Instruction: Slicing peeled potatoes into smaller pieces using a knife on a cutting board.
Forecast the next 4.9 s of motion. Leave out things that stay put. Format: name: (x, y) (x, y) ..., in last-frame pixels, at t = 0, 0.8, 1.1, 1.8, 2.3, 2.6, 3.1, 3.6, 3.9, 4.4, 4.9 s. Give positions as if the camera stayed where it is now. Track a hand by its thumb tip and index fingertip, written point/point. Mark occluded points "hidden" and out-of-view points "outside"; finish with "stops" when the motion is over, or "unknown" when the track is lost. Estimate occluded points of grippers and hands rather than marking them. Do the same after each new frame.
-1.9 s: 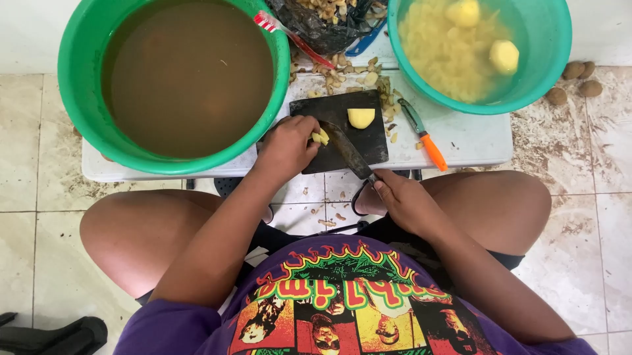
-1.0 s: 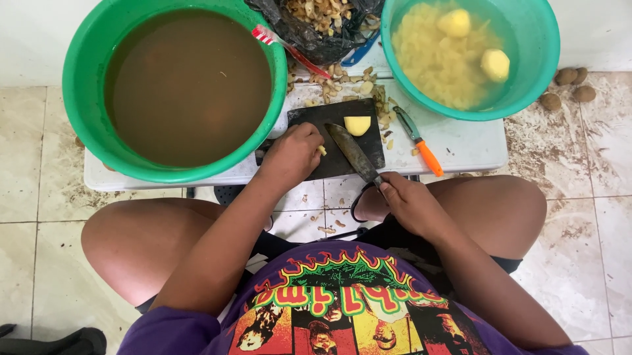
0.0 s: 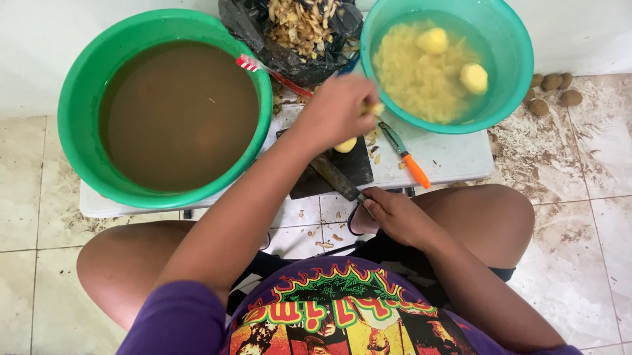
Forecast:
large dark kitchen knife: (338, 179) (371, 136) (372, 134) (348, 147) (351, 144) (346, 146) (342, 149) (340, 150) (339, 157) stops
peeled potato half: (346, 144) (346, 144) (339, 142) (325, 144) (326, 142) (327, 142) (327, 142) (326, 142) (327, 139) (320, 143) (314, 155)
left hand: (367, 116)/(369, 107) (339, 112)/(343, 103) (343, 150)/(343, 129) (326, 153)/(323, 135) (328, 151)/(322, 133) (328, 150)/(323, 135) (325, 150)/(322, 135) (325, 151)/(321, 136) (325, 147)/(322, 134) (323, 152)/(320, 133) (314, 168)/(308, 147)
right hand: (370, 201)/(361, 198) (386, 184)/(382, 171) (386, 178)/(383, 166) (365, 195)/(369, 174) (367, 190)/(371, 172) (363, 192)/(367, 172) (358, 193)/(362, 172) (353, 194)/(360, 178) (351, 196)/(360, 185) stops

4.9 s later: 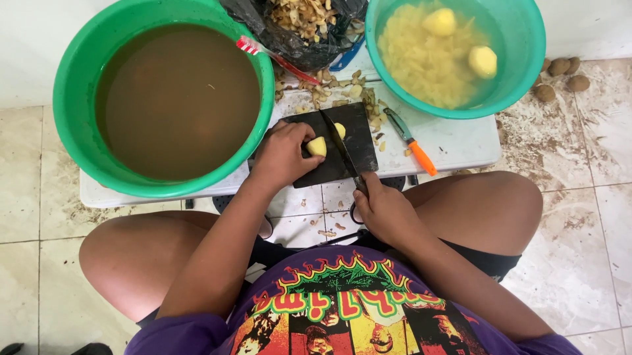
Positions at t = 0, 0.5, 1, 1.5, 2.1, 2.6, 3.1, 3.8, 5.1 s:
large dark kitchen knife: (342, 150) (334, 161) (332, 165) (334, 165) (337, 161) (329, 160) (327, 160) (327, 162) (340, 173)
left hand: (318, 160)/(312, 139) (315, 161)/(309, 144) (317, 158)/(310, 142) (312, 167)/(312, 153) (299, 151)/(303, 139) (307, 161)/(310, 145) (308, 156)/(305, 146) stops
right hand: (358, 193)/(364, 180) (350, 202)/(355, 186) (347, 204)/(356, 192) (353, 199)/(356, 189) (355, 199)/(359, 186) (343, 194)/(345, 178) (344, 198)/(345, 179) (347, 203)/(347, 185) (361, 215)/(363, 200)

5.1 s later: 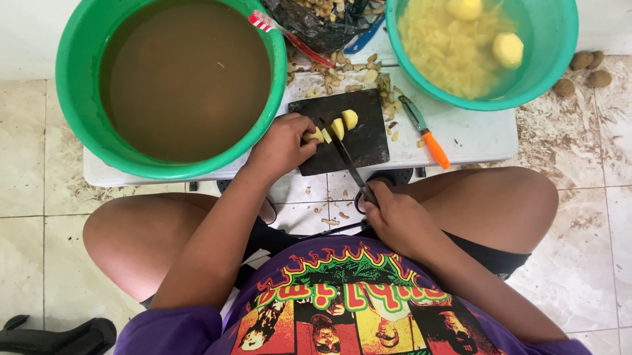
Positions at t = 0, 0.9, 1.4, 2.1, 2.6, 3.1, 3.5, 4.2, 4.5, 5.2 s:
left hand: (313, 143)/(312, 134) (312, 140)/(311, 132) (312, 140)/(312, 132) (313, 140)/(316, 125) (311, 139)/(316, 118) (310, 138)/(310, 129) (309, 138)/(310, 130) (312, 140)/(315, 126) (309, 139)/(310, 129) (310, 138)/(308, 132)

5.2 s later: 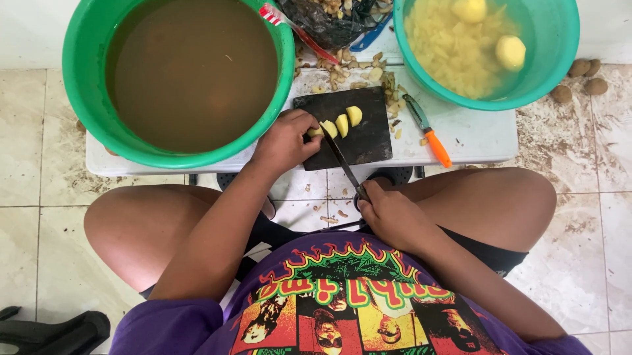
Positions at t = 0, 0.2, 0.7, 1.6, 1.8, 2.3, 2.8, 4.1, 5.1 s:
right hand: (363, 201)/(364, 188) (362, 202)/(364, 188) (376, 210)/(377, 194) (366, 203)/(367, 189) (365, 201)/(365, 188) (366, 204)/(368, 193) (378, 207)/(376, 192) (361, 203)/(362, 193) (362, 199)/(363, 186)

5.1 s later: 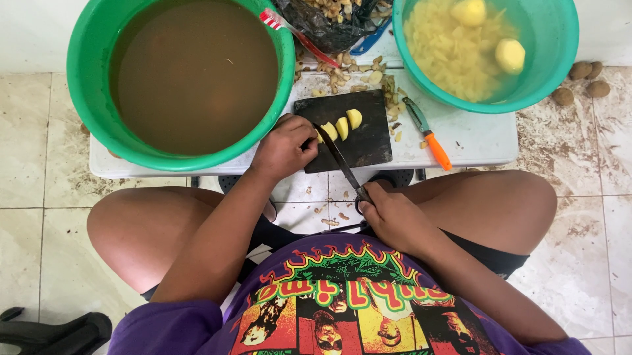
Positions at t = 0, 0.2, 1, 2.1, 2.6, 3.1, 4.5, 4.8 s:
right hand: (363, 204)/(364, 190) (360, 204)/(361, 192) (374, 214)/(373, 204) (363, 207)/(362, 196) (371, 210)/(369, 213) (366, 206)/(365, 197) (366, 207)/(365, 197) (361, 209)/(362, 195)

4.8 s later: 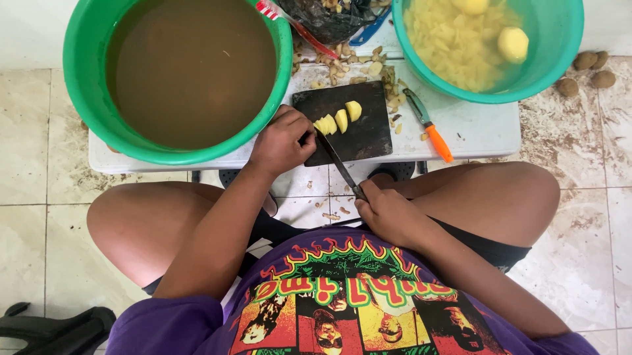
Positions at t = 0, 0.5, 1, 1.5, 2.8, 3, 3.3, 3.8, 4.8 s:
large dark kitchen knife: (339, 164) (350, 171) (349, 167) (363, 154) (352, 155) (349, 154) (349, 156) (353, 158) (353, 159)
peeled potato half: (317, 128) (317, 130) (318, 127) (322, 128) (324, 128) (326, 128) (326, 130) (328, 131) (329, 133)
left hand: (310, 130)/(311, 132) (308, 132)/(311, 123) (311, 134)/(313, 124) (322, 141)/(317, 120) (320, 144)/(322, 123) (321, 143)/(322, 124) (322, 144)/(319, 124) (307, 141)/(306, 137) (313, 140)/(318, 122)
right hand: (360, 203)/(362, 190) (383, 213)/(380, 208) (379, 211)/(377, 200) (393, 198)/(387, 191) (387, 187)/(373, 179) (381, 180)/(368, 175) (386, 180)/(369, 179) (389, 183)/(372, 182) (390, 183)/(373, 183)

